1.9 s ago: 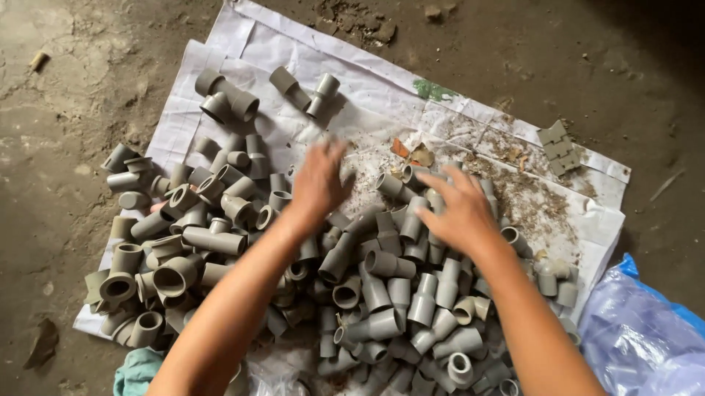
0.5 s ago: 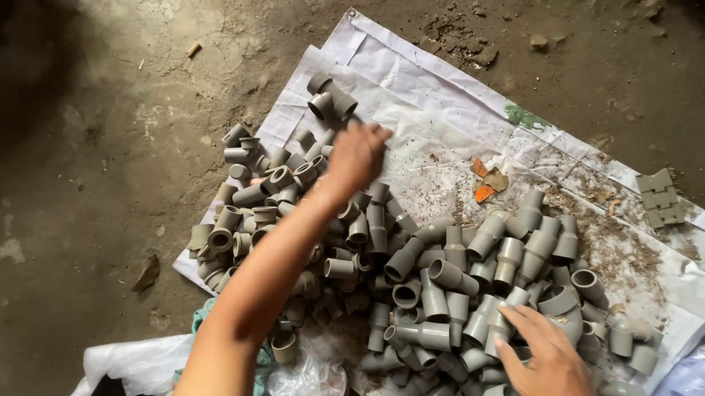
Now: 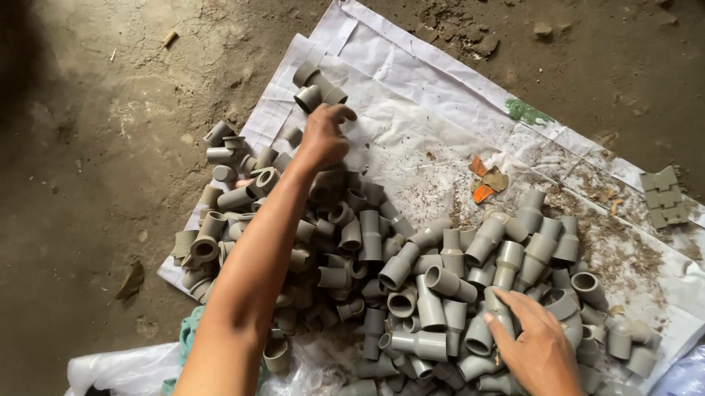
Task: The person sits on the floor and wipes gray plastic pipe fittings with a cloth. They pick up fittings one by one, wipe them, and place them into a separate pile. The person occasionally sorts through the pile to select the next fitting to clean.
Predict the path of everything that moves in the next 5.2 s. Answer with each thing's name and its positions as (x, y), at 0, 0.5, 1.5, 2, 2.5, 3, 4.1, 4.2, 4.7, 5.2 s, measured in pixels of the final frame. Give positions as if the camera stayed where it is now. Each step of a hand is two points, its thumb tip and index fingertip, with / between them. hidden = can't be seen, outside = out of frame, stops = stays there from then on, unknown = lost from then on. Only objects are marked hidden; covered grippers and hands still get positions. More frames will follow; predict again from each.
gray pipe reducer: hidden hidden (391, 224) (391, 224) (391, 224) (393, 215) (431, 200) (482, 245) (541, 338) (541, 338)
gray pipe reducer: hidden hidden hidden hidden hidden hidden hidden hidden (311, 193) (385, 202)
left hand: (332, 138)/(355, 121) (326, 149)/(319, 136) (516, 353)/(520, 332) (404, 231)/(425, 242) (273, 153)/(276, 136) (316, 163)/(305, 125) (313, 184)/(311, 181) (306, 187)/(311, 185) (310, 176)/(299, 171) (380, 184)/(370, 182)
right hand: (490, 319)/(495, 292) (419, 226)/(416, 205) (538, 346)/(537, 356) (524, 368)/(542, 354) (429, 266)/(431, 245) (399, 228)/(396, 210) (451, 215)/(438, 198) (516, 274)/(499, 241) (565, 375)/(567, 346) (401, 252)/(439, 184)

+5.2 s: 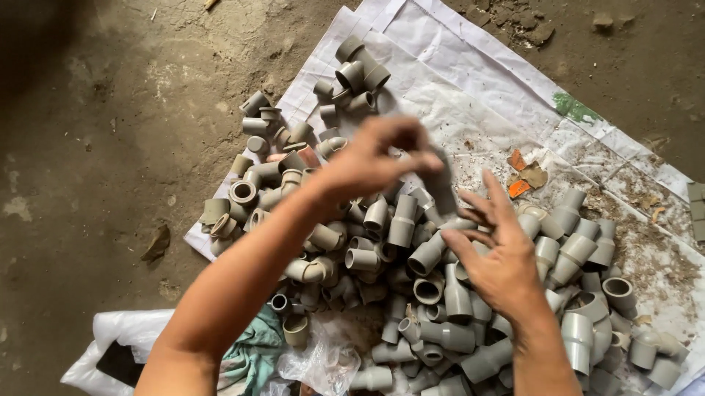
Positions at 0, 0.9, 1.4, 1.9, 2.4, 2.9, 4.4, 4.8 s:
gray pipe reducer: hidden (404, 222) (411, 200) (421, 240) (551, 365) (528, 379) hidden hidden
left hand: (436, 162)/(424, 159) (365, 233)/(376, 199) (388, 198)/(377, 192) (422, 217)/(433, 157) (490, 364)/(562, 314) (384, 147)/(411, 135) (306, 116)/(312, 106) (392, 310)/(404, 296)
right hand: (446, 234)/(491, 169) (458, 225)/(461, 203) (401, 219)/(405, 192) (423, 256)/(420, 229) (530, 372)/(557, 348) (503, 388)/(559, 338) (519, 341)/(513, 318) outside/(545, 361)

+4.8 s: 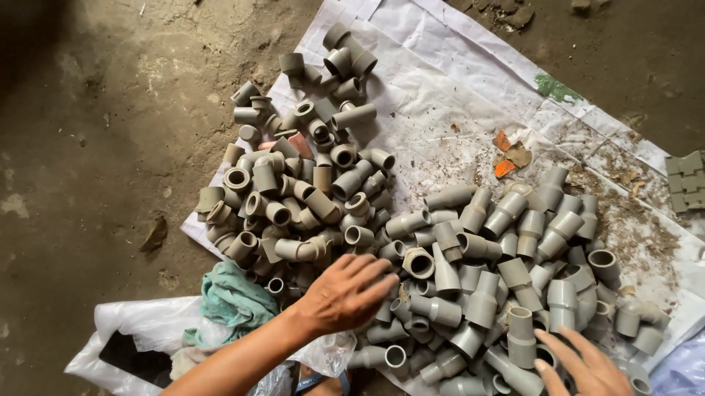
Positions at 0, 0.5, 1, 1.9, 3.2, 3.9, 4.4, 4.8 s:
gray pipe tee: (354, 114) (354, 114) (354, 114) (363, 124) (421, 123) stops
left hand: (384, 281)/(394, 266) (421, 284)/(428, 276) (372, 351)/(389, 343) (358, 103)/(354, 105) outside/(647, 387) (423, 158)/(400, 162) (538, 363)/(549, 332) (552, 360)/(553, 331)
right hand: (537, 363)/(533, 328) outside/(552, 371) unknown

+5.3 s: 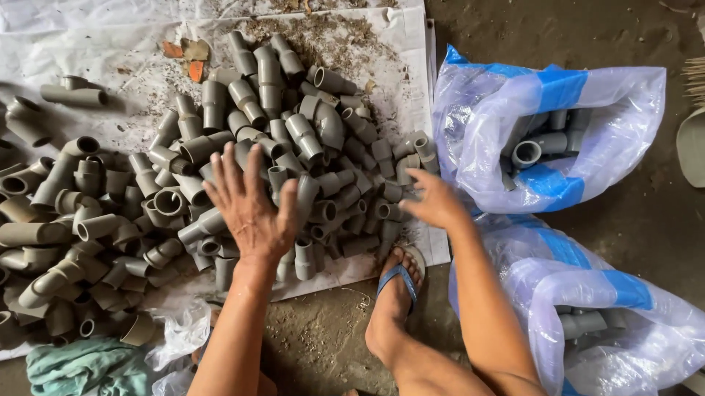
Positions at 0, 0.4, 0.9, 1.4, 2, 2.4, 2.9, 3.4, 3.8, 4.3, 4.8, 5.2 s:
small gray pipe fitting: hidden hidden hidden hidden hidden hidden (382, 197) (342, 230) (141, 173) (248, 216) hidden hidden
gray pipe elbow: hidden hidden hidden hidden hidden hidden hidden hidden hidden (342, 152) (96, 156) hidden
left hand: (299, 181)/(260, 146) (330, 190)/(313, 164) (370, 262)/(380, 245) (361, 239)/(366, 213) (379, 235)/(382, 224) (398, 241)/(400, 232) (396, 216)/(392, 208) (350, 209)/(360, 192) (170, 173)/(170, 146) (251, 190)/(258, 167) (114, 146)/(124, 145) (76, 53)/(29, 20)
right hand: (400, 202)/(407, 171) (374, 228)/(393, 179) (389, 191)/(399, 182) (375, 207)/(380, 176) (399, 181)/(412, 155) (384, 187)/(394, 168) (406, 154)/(402, 147) (420, 211)/(420, 185) (379, 194)/(384, 176) (354, 159)/(348, 157) (372, 178)/(373, 150) (398, 179)/(405, 164)

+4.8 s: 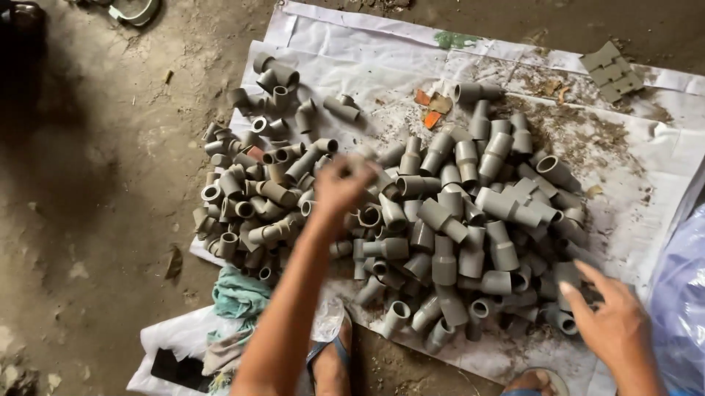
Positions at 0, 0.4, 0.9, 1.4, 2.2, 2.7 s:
gray pipe reducer: (477, 92) (477, 92) (483, 103) (454, 97) (490, 215) hidden
gray pipe reducer: hidden (570, 279) (570, 279) (546, 261) (553, 164) hidden
left hand: (373, 166)/(372, 165) (376, 89)/(361, 61) (487, 117)/(480, 90) (477, 113)/(444, 96) (487, 226)/(487, 200) (452, 276)/(480, 238)
right hand: (564, 287)/(578, 260) (586, 299)/(599, 286) (567, 188)/(584, 156) (578, 239)/(576, 248) (562, 168)/(561, 185) (540, 262)/(548, 247)

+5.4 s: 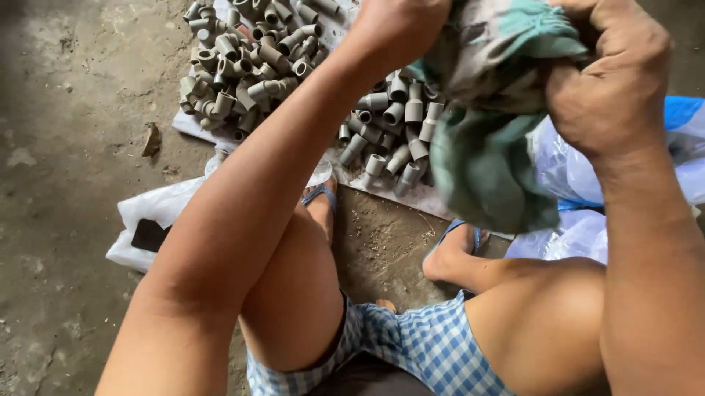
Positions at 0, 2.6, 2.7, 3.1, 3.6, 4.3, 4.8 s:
green and beige cloth: (496, 99) hidden (601, 139) (547, 122) (503, 133) (480, 136) (558, 81)
short gray pipe fitting: hidden (313, 127) (337, 103) outside (549, 29) (529, 36) (529, 24)

